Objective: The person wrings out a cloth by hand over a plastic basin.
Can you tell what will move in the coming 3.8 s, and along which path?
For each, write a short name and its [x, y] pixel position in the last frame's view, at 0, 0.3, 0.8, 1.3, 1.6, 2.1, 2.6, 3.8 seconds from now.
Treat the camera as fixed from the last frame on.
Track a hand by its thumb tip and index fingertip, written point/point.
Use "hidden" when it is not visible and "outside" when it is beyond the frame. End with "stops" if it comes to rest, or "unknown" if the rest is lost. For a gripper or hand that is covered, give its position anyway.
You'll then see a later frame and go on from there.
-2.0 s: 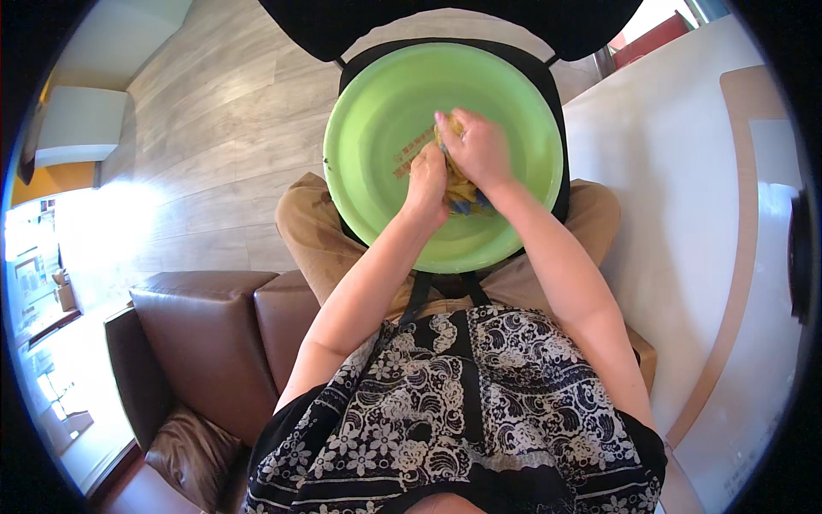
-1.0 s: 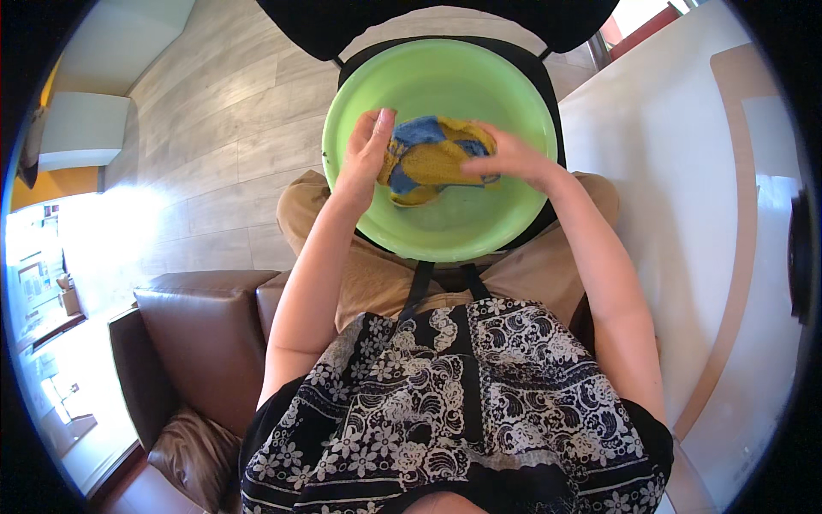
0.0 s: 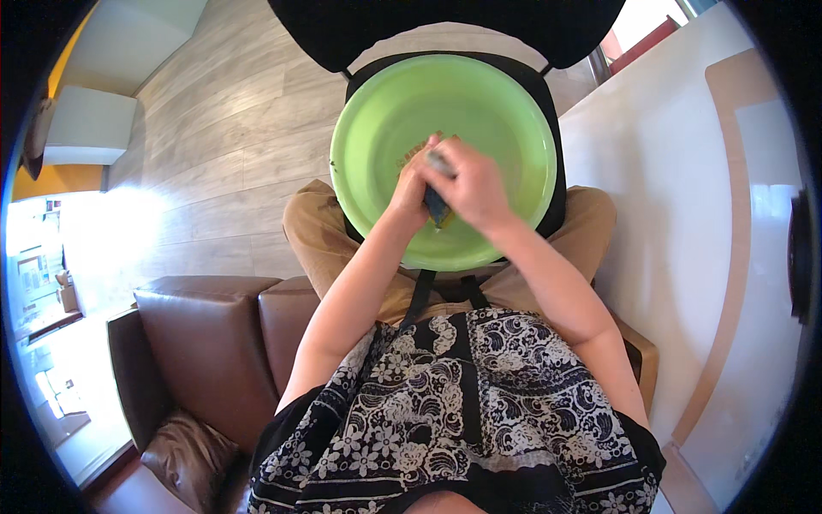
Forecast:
yellow and blue checkered cloth: [437, 195] [462, 194] [448, 160] [438, 144] [433, 144] [428, 173] [452, 167] [434, 202]
left hand: [430, 144]/[445, 144] [445, 153]/[460, 159] [436, 165]/[415, 126] [421, 188]/[431, 169] [449, 161]/[433, 115] [424, 131]/[437, 132] [440, 132]/[453, 135] [414, 134]/[436, 136]
right hand: [428, 164]/[440, 151] [455, 139]/[463, 142] [478, 112]/[492, 119] [485, 151]/[480, 126] [448, 155]/[450, 125] [417, 149]/[428, 137] [446, 124]/[454, 130] [397, 160]/[413, 152]

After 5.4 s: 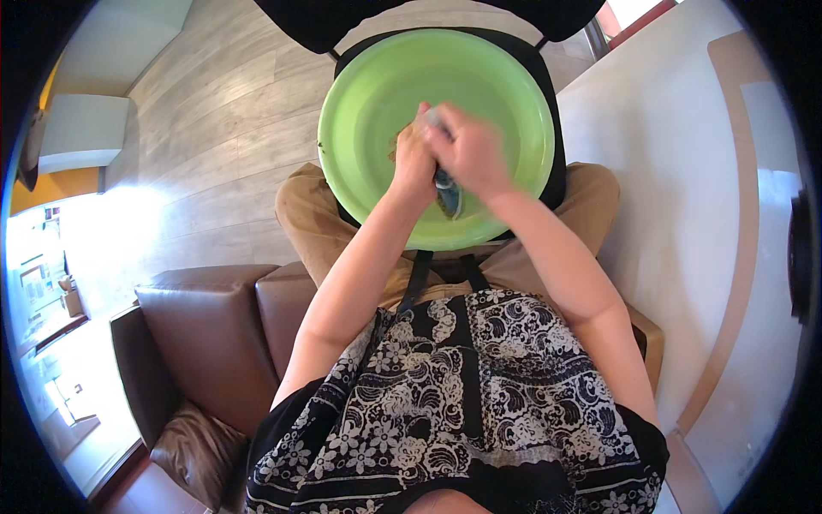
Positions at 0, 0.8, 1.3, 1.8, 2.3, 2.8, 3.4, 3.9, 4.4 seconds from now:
yellow and blue checkered cloth: [443, 177] [447, 131] [442, 130] [447, 146] [440, 148] [454, 159] [458, 164] [452, 164] [451, 166]
left hand: [424, 111]/[447, 120] [417, 120]/[427, 113] [394, 104]/[390, 87] [410, 151]/[409, 138] [382, 112]/[413, 106] unknown
right hand: [415, 138]/[431, 131] [493, 84]/[478, 97] [514, 101]/[501, 72] [516, 101]/[489, 97] [493, 118]/[481, 117] [487, 138]/[485, 144] [493, 128]/[496, 151] [489, 126]/[489, 150] [489, 126]/[491, 146]

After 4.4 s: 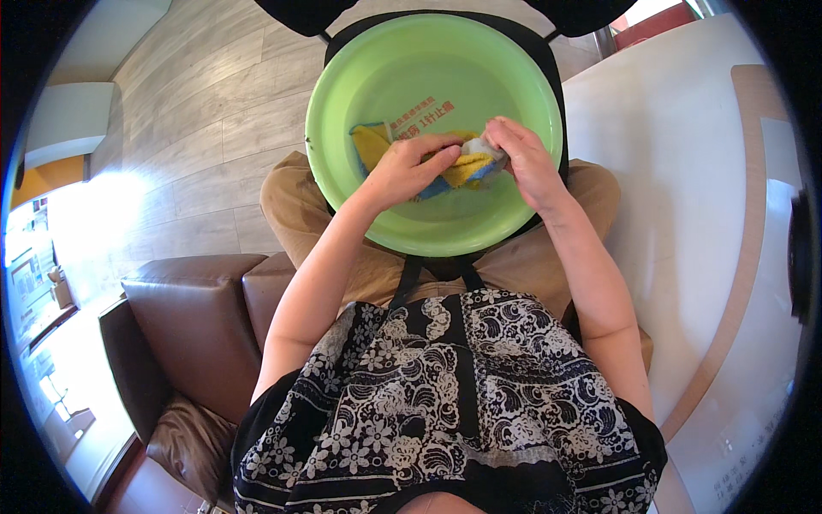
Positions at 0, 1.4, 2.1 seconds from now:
yellow and blue checkered cloth: [450, 164] [443, 172] [449, 146]
left hand: [452, 150]/[456, 143] [443, 162]/[441, 162] [435, 108]/[432, 96]
right hand: [494, 124]/[494, 146] [485, 130]/[491, 152] [490, 120]/[485, 117]

